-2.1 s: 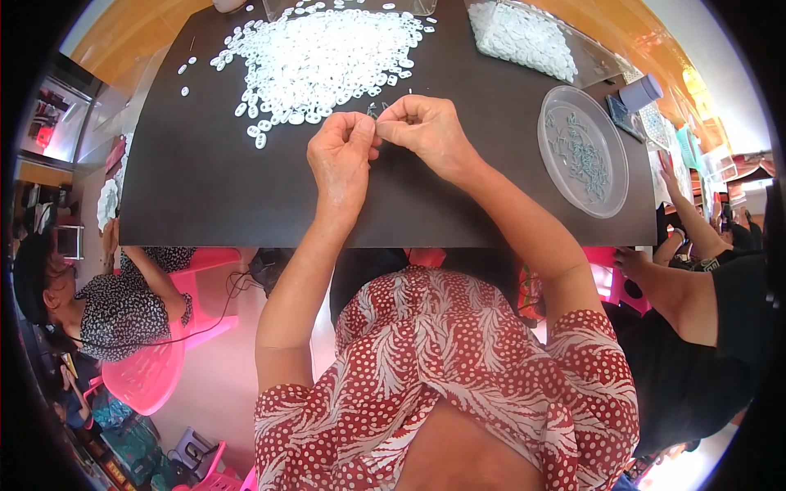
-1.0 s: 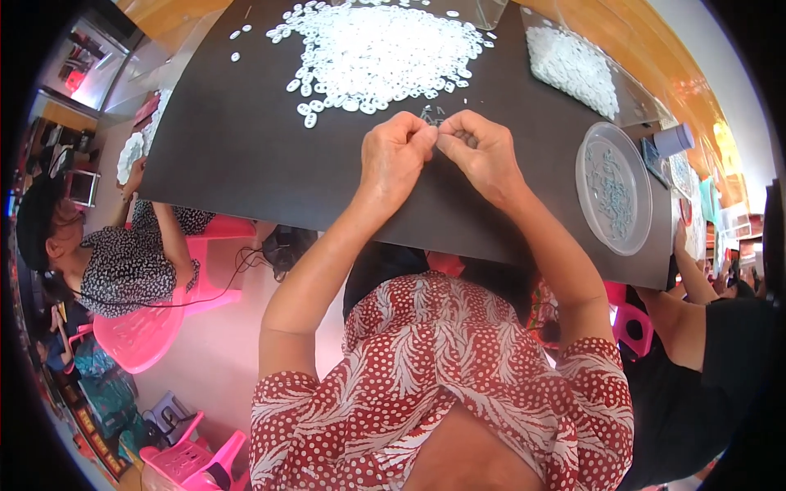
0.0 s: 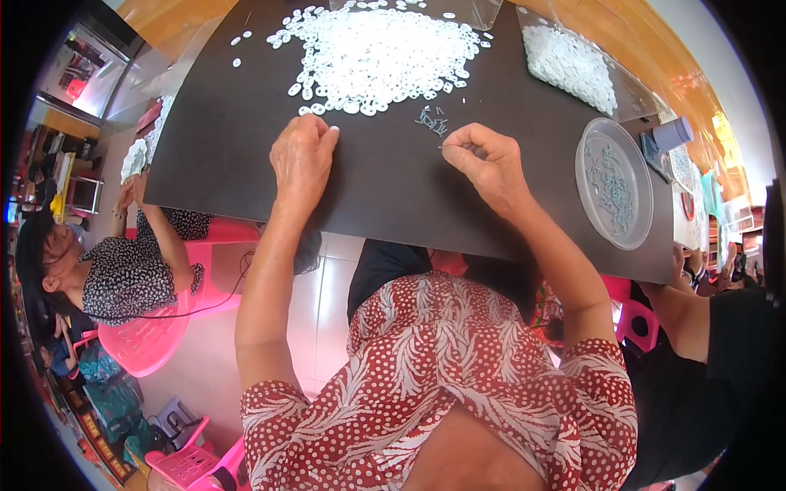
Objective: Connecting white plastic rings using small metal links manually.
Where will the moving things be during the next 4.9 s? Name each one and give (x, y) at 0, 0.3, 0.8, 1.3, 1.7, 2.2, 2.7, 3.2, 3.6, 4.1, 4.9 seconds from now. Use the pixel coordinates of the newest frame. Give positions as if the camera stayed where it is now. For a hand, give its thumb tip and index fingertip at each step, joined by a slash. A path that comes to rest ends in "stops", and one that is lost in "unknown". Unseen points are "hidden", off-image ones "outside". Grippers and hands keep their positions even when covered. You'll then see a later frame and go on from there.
small metal link: (441, 147) (433, 152) (429, 167) (459, 165) (468, 155) (470, 151) (470, 150) (453, 157) (437, 166) (431, 171) (427, 177)
white oval plastic ring: (334, 130) (383, 154) (410, 170) hidden hidden hidden hidden hidden (391, 139) stops
white oval plastic ring: hidden hidden hidden hidden hidden hidden hidden (437, 158) (427, 164) (425, 169) (421, 173)
left hand: (331, 131)/(318, 135) (382, 151)/(384, 141) (411, 165)/(413, 158) (391, 146)/(389, 140) (416, 102)/(416, 100) (424, 90)/(421, 89) (422, 90)/(419, 88) (435, 151)/(436, 147) (428, 164)/(432, 159) (426, 166)/(429, 167) (425, 171)/(427, 173)
right hand: (450, 150)/(453, 150) (442, 156)/(446, 157) (439, 171)/(442, 171) (469, 171)/(470, 171) (476, 162)/(477, 161) (479, 158)/(480, 158) (479, 157)/(480, 157) (465, 162)/(465, 163) (450, 170)/(450, 171) (445, 174)/(443, 173) (439, 179)/(440, 180)

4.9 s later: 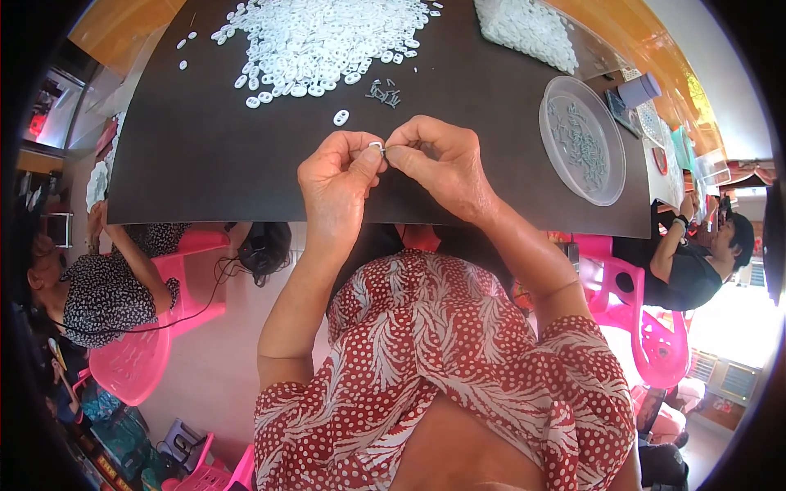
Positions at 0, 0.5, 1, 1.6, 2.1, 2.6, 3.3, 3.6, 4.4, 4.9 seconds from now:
small metal link: (383, 151) (378, 154) (368, 145) (334, 143) (356, 138) (362, 145) stops
white oval plastic ring: (341, 118) (341, 118) (341, 118) (339, 119) (368, 125) (368, 134) (366, 138) stops
white oval plastic ring: (376, 147) (373, 154) (359, 147) (326, 146) (349, 143) (355, 149) stops
left hand: (379, 144)/(382, 147) (375, 154)/(379, 154) (358, 144)/(360, 142) (322, 143)/(329, 139) (346, 144)/(348, 132) (357, 150)/(357, 138) stops
right hand: (396, 151)/(396, 152) (389, 155)/(390, 160) (394, 132)/(392, 131) (352, 116)/(341, 113) (375, 119)/(372, 114) (377, 127)/(374, 122) (377, 132)/(374, 129) stops

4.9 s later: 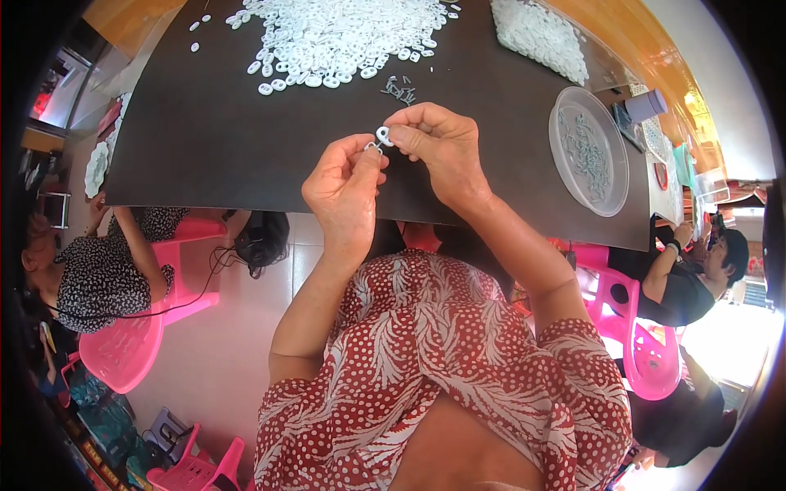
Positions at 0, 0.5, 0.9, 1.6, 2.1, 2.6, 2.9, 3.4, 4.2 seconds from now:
white oval plastic ring: (384, 136) (381, 140) (382, 143) (395, 143) (406, 142) (417, 140) (417, 139) (411, 145) (420, 157)
white oval plastic ring: (372, 149) (373, 149) (376, 151) (388, 151) (398, 152) (407, 153) (408, 153) (403, 159) (410, 168)
left hand: (375, 148)/(374, 138) (375, 149)/(373, 135) (380, 152)/(374, 131) (379, 142)/(380, 127) (387, 144)/(390, 129) (396, 146)/(399, 127) (395, 147)/(398, 128) (386, 152)/(390, 138) (395, 163)/(402, 155)
right hand: (396, 130)/(392, 129) (394, 136)/(388, 134) (393, 138)/(385, 134) (395, 161)/(394, 136) (409, 160)/(407, 132) (413, 164)/(417, 137) (412, 163)/(417, 133) (406, 165)/(413, 136) (413, 167)/(421, 147)

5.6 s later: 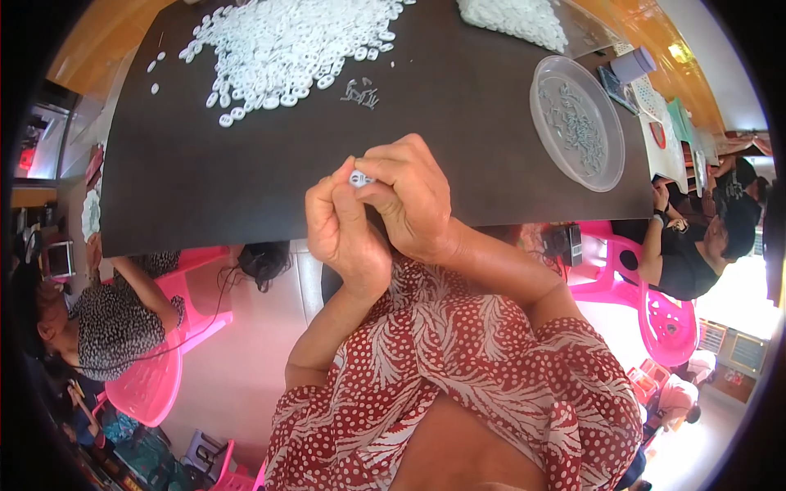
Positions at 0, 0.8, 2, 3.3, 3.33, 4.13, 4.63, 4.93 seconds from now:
small metal link: hidden hidden hidden (448, 163) (447, 165) (444, 143) (403, 151) (398, 158)
white oval plastic ring: hidden hidden hidden hidden hidden (379, 103) (396, 145) (377, 156)
left hand: (338, 190)/(348, 169) (307, 125)/(307, 111) (323, 126)/(319, 124) (372, 53)/(376, 54) (373, 52)/(376, 53) (379, 100)/(379, 97) (391, 148)/(392, 132) (379, 157)/(384, 148)
right hand: (361, 184)/(367, 164) outside (402, 470)/(409, 433) (457, 163)/(462, 165) (457, 164)/(462, 167) (453, 147)/(454, 146) (413, 155)/(416, 155) (411, 157)/(411, 156)

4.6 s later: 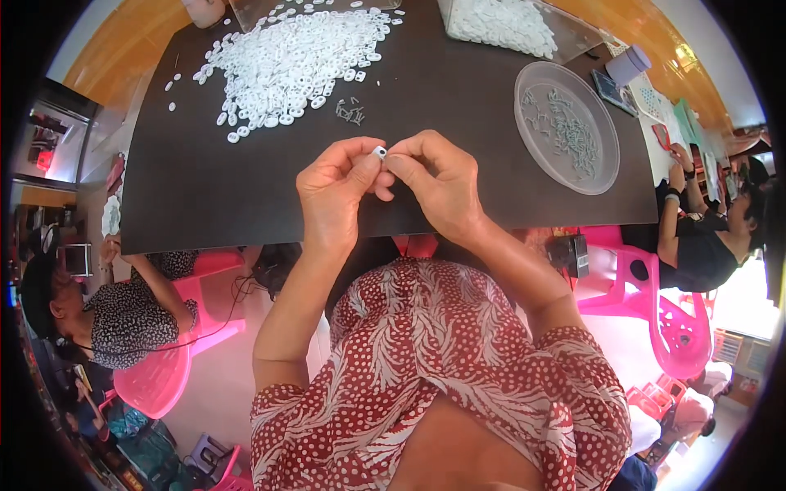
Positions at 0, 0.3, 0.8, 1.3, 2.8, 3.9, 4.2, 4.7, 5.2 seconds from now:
small metal link: (386, 157) (382, 164) (370, 174) (368, 174) (354, 174) (336, 157) stops
white oval plastic ring: (379, 152) (362, 162) (362, 171) (361, 174) (348, 172) (327, 157) stops
left hand: (374, 154)/(377, 140) (363, 163)/(369, 155) (359, 168)/(368, 167) (361, 174)/(368, 174) (346, 171)/(353, 167) (322, 155)/(329, 151) stops
right hand: (394, 160)/(398, 160) (393, 162)/(395, 162) (385, 170)/(384, 171) (378, 174)/(377, 175) (364, 173)/(368, 174) (365, 96)/(370, 94) (369, 94)/(375, 94) (385, 88)/(386, 86) (382, 85)/(382, 80)

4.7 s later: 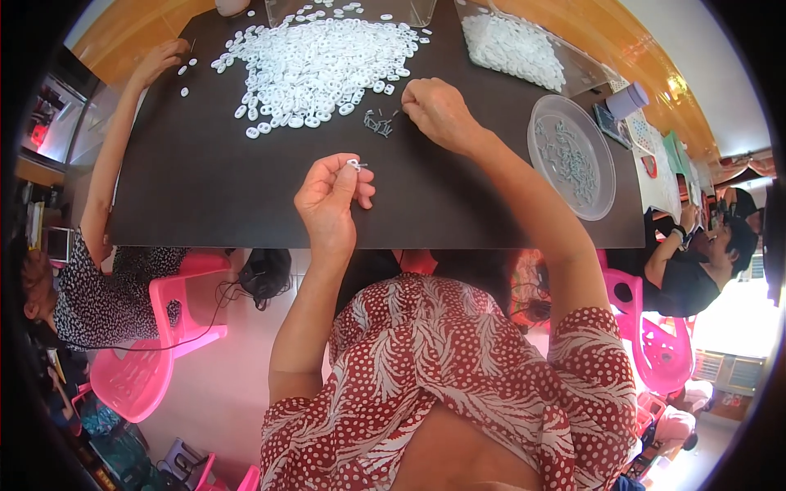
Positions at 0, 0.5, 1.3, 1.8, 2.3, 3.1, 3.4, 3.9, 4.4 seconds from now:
small metal link: (364, 166) (363, 165) (364, 163) (364, 163) (381, 171) (384, 179) (383, 180) hidden hidden
white oval plastic ring: (354, 164) (353, 164) (354, 163) (354, 163) (372, 172) (379, 184) (378, 184) (379, 182) (384, 191)
white oval plastic ring: hidden hidden hidden (392, 133) (395, 164) (390, 168) (389, 173) (384, 175) (387, 182)
left hand: (348, 162)/(354, 158) (349, 163)/(353, 157) (349, 161)/(354, 155) (351, 161)/(357, 157) (369, 171)/(372, 160) (376, 182)/(377, 174) (378, 182)/(378, 175) (379, 180)/(377, 165) (371, 175)/(376, 166)
right hand: (410, 104)/(410, 102) (406, 100)/(406, 95) (377, 86)/(386, 82) (397, 126)/(386, 127) (399, 162)/(388, 157) (401, 165)/(395, 160) (401, 168)/(395, 165) (397, 172)/(391, 171) (394, 195)/(389, 174)

